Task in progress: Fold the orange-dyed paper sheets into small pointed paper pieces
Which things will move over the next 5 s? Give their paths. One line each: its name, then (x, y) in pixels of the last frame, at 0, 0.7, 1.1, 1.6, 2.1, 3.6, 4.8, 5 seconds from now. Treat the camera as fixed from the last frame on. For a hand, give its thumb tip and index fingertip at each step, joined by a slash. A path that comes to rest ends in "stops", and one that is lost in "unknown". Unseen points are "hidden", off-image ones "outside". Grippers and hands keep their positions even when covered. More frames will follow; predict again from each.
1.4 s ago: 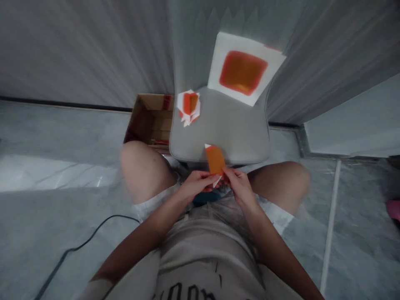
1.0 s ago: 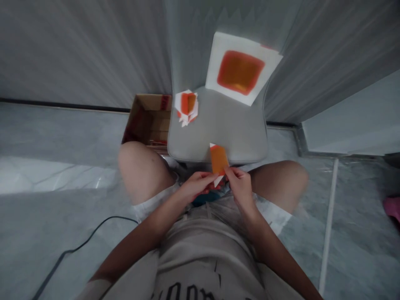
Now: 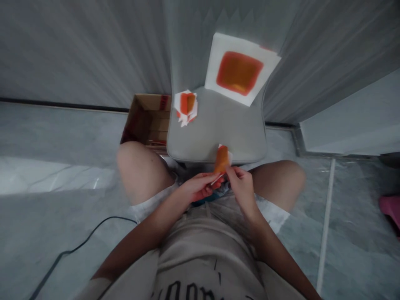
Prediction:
folded pointed orange and white paper piece: (221, 163) (221, 165) (213, 172) (214, 175) (210, 177) (209, 180) (214, 178) (213, 178)
left hand: (222, 173)/(222, 176) (219, 172)/(218, 177) (212, 164)/(212, 168) (213, 169)/(214, 172) (216, 164)/(216, 166) (208, 158)/(214, 161) (213, 169)/(213, 168) (217, 174)/(217, 172)
right hand: (226, 164)/(225, 176) (224, 165)/(224, 177) (216, 176)/(217, 189) (221, 171)/(217, 179) (217, 178)/(215, 178) (215, 175)/(211, 174) (222, 170)/(218, 173) (222, 169)/(218, 171)

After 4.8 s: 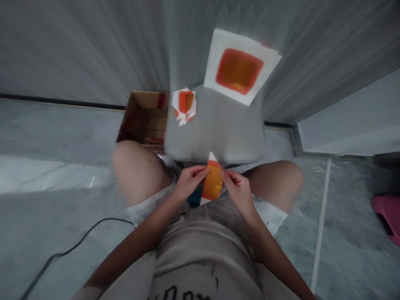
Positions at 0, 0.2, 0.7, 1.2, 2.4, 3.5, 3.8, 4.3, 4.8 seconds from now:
folded pointed orange and white paper piece: (212, 179) (212, 179) (210, 179) (210, 175) (218, 167) (215, 178) (209, 183) (207, 186) (212, 187)
left hand: (211, 169)/(211, 169) (215, 175)/(215, 173) (214, 170)/(214, 171) (212, 170)/(210, 177) (214, 174)/(205, 191) (216, 176)/(215, 181) (207, 167)/(210, 171) (199, 165)/(206, 168) (202, 179)/(205, 175)
right hand: (220, 171)/(217, 173) (220, 170)/(216, 172) (218, 171)/(220, 184) (217, 170)/(220, 187) (221, 167)/(220, 184) (223, 173)/(220, 178) (212, 182)/(211, 179) (210, 179)/(209, 180) (213, 180)/(211, 183)

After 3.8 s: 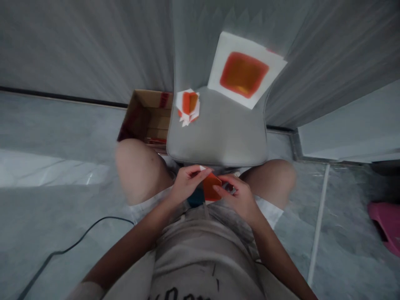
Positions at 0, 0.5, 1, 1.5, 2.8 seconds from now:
folded pointed orange and white paper piece: (212, 185) (210, 188) (215, 189) (225, 196) (188, 155)
left hand: (211, 169)/(213, 173) (202, 167)/(209, 170) (205, 181)/(207, 177) (211, 192)/(212, 193) (175, 161)/(177, 161)
right hand: (215, 185)/(213, 181) (214, 181)/(212, 182) (216, 183)/(214, 185) (239, 181)/(231, 173) (202, 161)/(199, 162)

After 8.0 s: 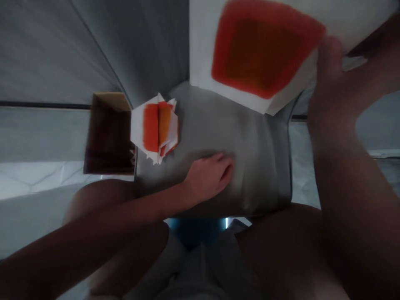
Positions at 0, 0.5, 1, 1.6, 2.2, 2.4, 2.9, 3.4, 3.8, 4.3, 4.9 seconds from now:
white paper sheet with orange-dyed square: hidden hidden (302, 35) (223, 145) (214, 167) (211, 170) (210, 164) (211, 167) stops
left hand: (230, 168)/(230, 167) (228, 170)/(233, 156) (228, 162)/(234, 150) (197, 174)/(187, 151) (182, 197)/(191, 196) (183, 201)/(187, 189) (179, 185)/(178, 168) (195, 197)/(201, 184) (196, 199)/(202, 186) (201, 203)/(201, 183) (199, 204)/(193, 179)

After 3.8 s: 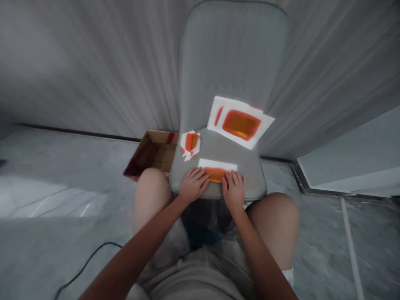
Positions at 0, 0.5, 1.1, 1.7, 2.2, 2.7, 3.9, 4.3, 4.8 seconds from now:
white paper sheet with orange-dyed square: (216, 172) (217, 173) (216, 173) (216, 174) (218, 174) (218, 172) (218, 184) (219, 181) (220, 177)
left hand: (208, 181)/(212, 174) (211, 183)/(212, 171) (209, 184)/(207, 168) (208, 186)/(204, 169) (213, 186)/(211, 168) (216, 194)/(217, 179) (204, 196)/(208, 187) (205, 186)/(209, 182) (205, 175)/(204, 166)
right hand: (225, 179)/(225, 172) (224, 180)/(226, 172) (222, 185)/(229, 172) (210, 192)/(214, 176) (226, 194)/(235, 180) (227, 193)/(235, 179) (233, 200)/(225, 192) (237, 190)/(233, 185) (234, 175)/(236, 169)

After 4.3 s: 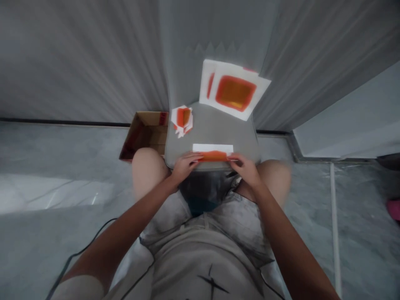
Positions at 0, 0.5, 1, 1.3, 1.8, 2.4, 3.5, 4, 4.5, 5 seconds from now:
left hand: (200, 160)/(204, 156) (198, 149)/(197, 141) (201, 160)/(207, 151) (203, 160)/(207, 151) (204, 160)/(205, 149) (204, 161)/(206, 149) (202, 164)/(200, 147) (229, 173)/(232, 156) (195, 170)/(197, 156) (197, 160)/(189, 142)
right hand: (230, 160)/(227, 157) (227, 147)/(229, 142) (225, 147)/(225, 140) (211, 158)/(214, 147) (212, 158)/(214, 147) (211, 159)/(215, 146) (223, 167)/(227, 153) (225, 165)/(228, 154) (224, 164)/(229, 153) (216, 153)/(221, 141)

